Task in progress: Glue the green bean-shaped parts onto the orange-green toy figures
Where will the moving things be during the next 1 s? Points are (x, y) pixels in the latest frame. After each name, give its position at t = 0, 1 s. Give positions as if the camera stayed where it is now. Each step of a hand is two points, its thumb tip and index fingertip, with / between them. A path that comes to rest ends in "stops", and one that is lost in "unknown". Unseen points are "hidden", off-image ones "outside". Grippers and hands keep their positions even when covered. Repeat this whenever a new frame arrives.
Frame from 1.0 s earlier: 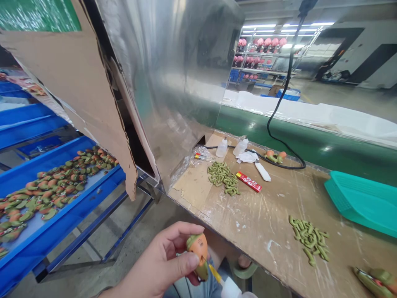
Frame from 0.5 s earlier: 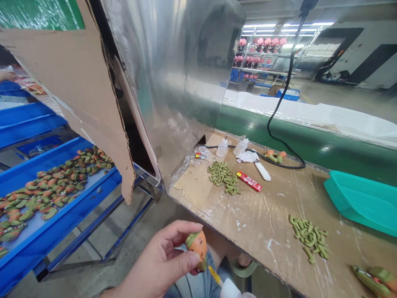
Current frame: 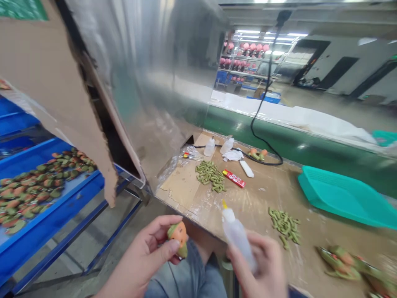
orange-green toy figure: (179, 239) (192, 253)
white glue bottle with yellow nozzle: (237, 237) (229, 213)
left hand: (183, 235)/(182, 220) (193, 243)/(195, 230)
right hand: (233, 240)/(242, 238) (268, 241)/(265, 235)

